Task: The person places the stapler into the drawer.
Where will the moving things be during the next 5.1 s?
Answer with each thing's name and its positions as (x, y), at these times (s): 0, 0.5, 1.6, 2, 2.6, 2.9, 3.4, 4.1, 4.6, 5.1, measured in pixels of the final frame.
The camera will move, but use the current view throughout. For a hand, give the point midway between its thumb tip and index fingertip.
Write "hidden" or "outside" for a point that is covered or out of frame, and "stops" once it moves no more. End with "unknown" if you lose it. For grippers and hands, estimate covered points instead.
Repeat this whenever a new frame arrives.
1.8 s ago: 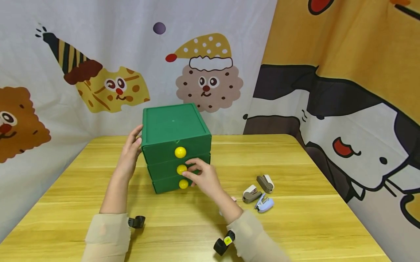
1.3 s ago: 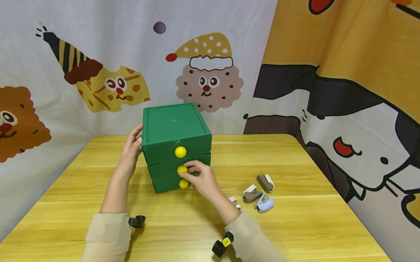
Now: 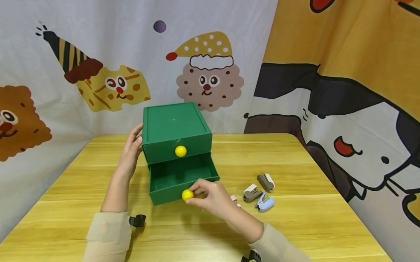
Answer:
pink and white mini stapler: (234, 201) (234, 201) (234, 201) (234, 201) (230, 206) (230, 206) (232, 200) (233, 180) (226, 173) (213, 170)
right hand: (187, 199) (192, 197) (229, 191) (229, 197) (230, 206) (230, 207) (232, 201) (234, 181) (226, 173) (213, 169)

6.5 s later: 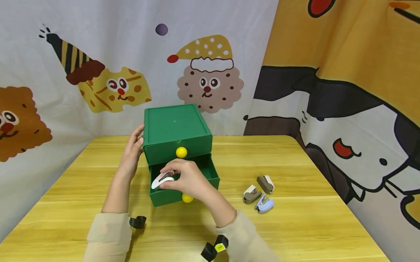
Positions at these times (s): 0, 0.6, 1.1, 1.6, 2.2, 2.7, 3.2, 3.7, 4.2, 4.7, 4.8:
brown and cream mini stapler: (266, 184) (266, 184) (266, 184) (266, 184) (266, 184) (266, 184) (266, 184) (266, 184) (266, 183) (269, 176) (268, 175)
right hand: (160, 181) (163, 177) (179, 175) (203, 176) (231, 173) (251, 168) (263, 172) (265, 180) (265, 184) (266, 177) (265, 175)

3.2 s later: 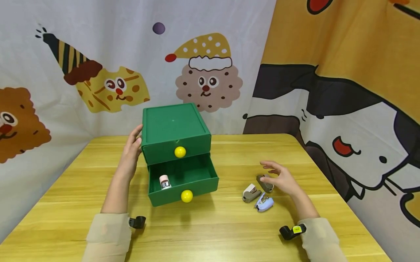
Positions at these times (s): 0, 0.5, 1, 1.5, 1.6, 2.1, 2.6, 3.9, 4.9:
brown and cream mini stapler: (265, 183) (265, 183) (265, 182) (267, 176) (266, 174) (260, 167) (245, 164) (193, 168) (183, 173)
right hand: (262, 171) (264, 179) (264, 183) (265, 176) (265, 174) (258, 167) (242, 164) (188, 170) (179, 174)

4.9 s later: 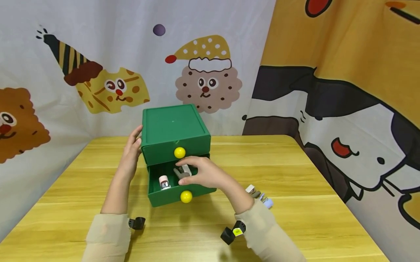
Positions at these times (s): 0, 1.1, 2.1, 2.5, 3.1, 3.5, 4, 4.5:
brown and cream mini stapler: (182, 173) (174, 181) stops
right hand: (178, 174) (204, 172) (241, 181) (247, 185) (249, 190) (248, 193) (247, 194) (246, 189)

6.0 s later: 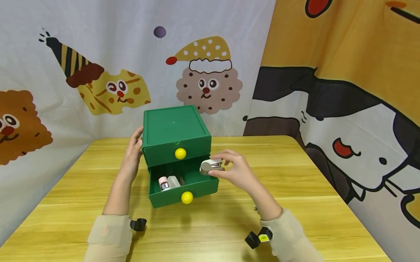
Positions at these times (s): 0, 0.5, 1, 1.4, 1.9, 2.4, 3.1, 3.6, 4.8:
green drawer with yellow knob: (183, 185) (183, 185) (183, 185) (183, 185) (183, 185) (183, 185) (183, 185) (182, 183) (181, 175)
brown and cream mini stapler: (211, 167) (199, 167) (197, 171) (200, 177) stops
right hand: (210, 167) (198, 167) (196, 171) (198, 168) (199, 171) (193, 191) (186, 202) (185, 198) (182, 180)

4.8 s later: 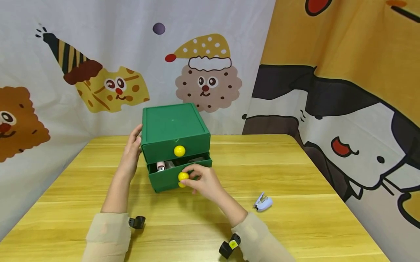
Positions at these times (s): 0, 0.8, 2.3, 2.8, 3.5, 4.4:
green drawer with yellow knob: (176, 187) (176, 187) (176, 187) (178, 182) (179, 185) (183, 193)
right hand: (181, 178) (181, 177) (188, 180) (182, 184) (184, 190) (189, 208)

